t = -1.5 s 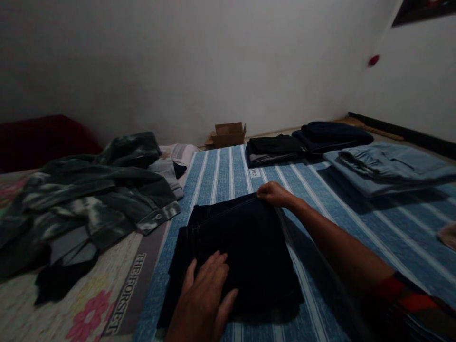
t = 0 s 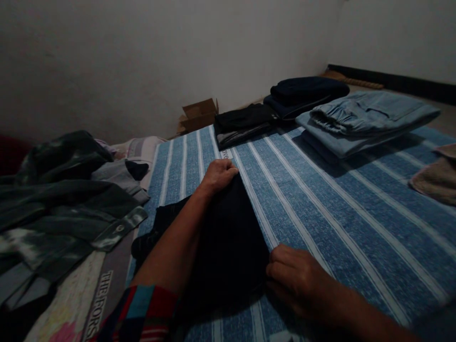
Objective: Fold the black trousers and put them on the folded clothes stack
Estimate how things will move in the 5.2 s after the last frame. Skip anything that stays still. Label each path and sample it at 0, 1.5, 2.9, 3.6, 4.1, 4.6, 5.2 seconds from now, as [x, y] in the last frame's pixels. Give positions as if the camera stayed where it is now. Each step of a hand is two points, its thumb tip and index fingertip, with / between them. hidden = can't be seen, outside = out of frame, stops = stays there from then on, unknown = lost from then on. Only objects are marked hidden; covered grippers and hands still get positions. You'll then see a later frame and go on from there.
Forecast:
black trousers: [210, 249] [210, 263] [203, 249] [203, 242] [202, 241] [203, 238] [204, 236]
left hand: [236, 170]/[235, 176] [242, 180]/[241, 185] [191, 267]/[182, 235] stops
right hand: [274, 278]/[272, 289] [220, 298]/[214, 256] [198, 283]/[192, 243] [192, 281]/[192, 242] [187, 286]/[191, 243] [189, 283]/[192, 241] [196, 279]/[196, 241]

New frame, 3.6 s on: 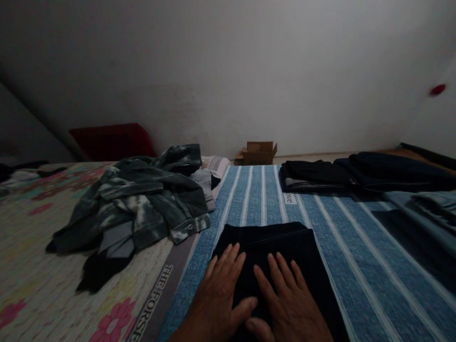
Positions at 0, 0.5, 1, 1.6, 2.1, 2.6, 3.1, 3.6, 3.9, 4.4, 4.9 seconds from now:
black trousers: [265, 277] [265, 276] [264, 273] [264, 270] [265, 269] [265, 269] [264, 268] [265, 268] [264, 269] [265, 273] [268, 276]
left hand: [246, 300]/[248, 257] [244, 299]/[246, 256] [243, 299]/[246, 256] [243, 299]/[247, 256] [243, 300]/[246, 257] [243, 300]/[246, 258] [244, 298]/[246, 257] [243, 298]/[246, 257] [244, 298]/[245, 257] [246, 296]/[245, 255] [248, 291]/[245, 253]
right hand: [249, 320]/[253, 271] [246, 324]/[253, 271] [245, 321]/[251, 269] [246, 320]/[252, 270] [256, 295]/[250, 271] [257, 295]/[251, 271] [256, 294]/[250, 271] [255, 295]/[250, 271] [254, 294]/[251, 270] [246, 319]/[252, 269] [245, 317]/[254, 266]

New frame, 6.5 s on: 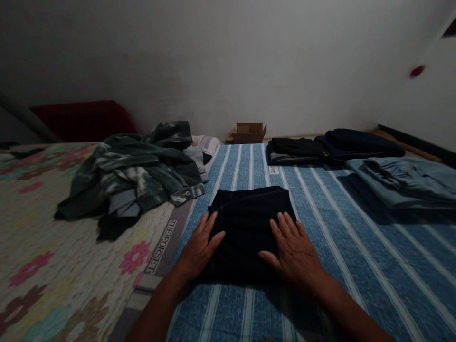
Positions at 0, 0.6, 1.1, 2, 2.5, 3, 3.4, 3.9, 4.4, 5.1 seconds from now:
black trousers: [248, 231] [249, 232] [248, 232] [246, 227] [246, 225] [295, 195] [410, 141] [401, 164] [404, 165] [412, 164]
right hand: [259, 251]/[270, 221] [255, 239]/[265, 211] [289, 232]/[297, 213] [286, 236]/[283, 233] [283, 244]/[286, 228] [345, 202]/[338, 189] outside [452, 160]/outside outside [365, 143]/[369, 142]

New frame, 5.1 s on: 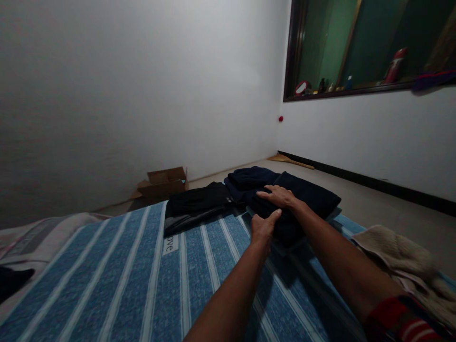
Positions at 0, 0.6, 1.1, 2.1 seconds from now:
left hand: [280, 210]/[272, 211] [287, 271]/[279, 271] outside outside
right hand: [258, 194]/[265, 187] [251, 208]/[261, 191] [235, 250]/[236, 229] [197, 337]/[200, 320]

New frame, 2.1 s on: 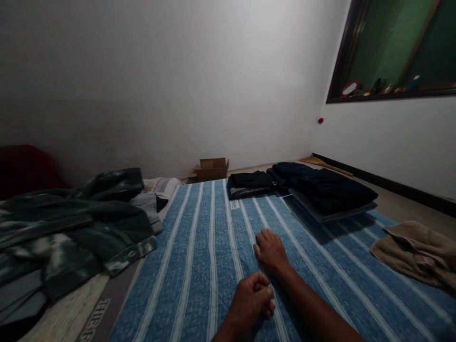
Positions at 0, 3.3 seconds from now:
right hand: [257, 245]/[257, 240] [261, 256]/[262, 246]

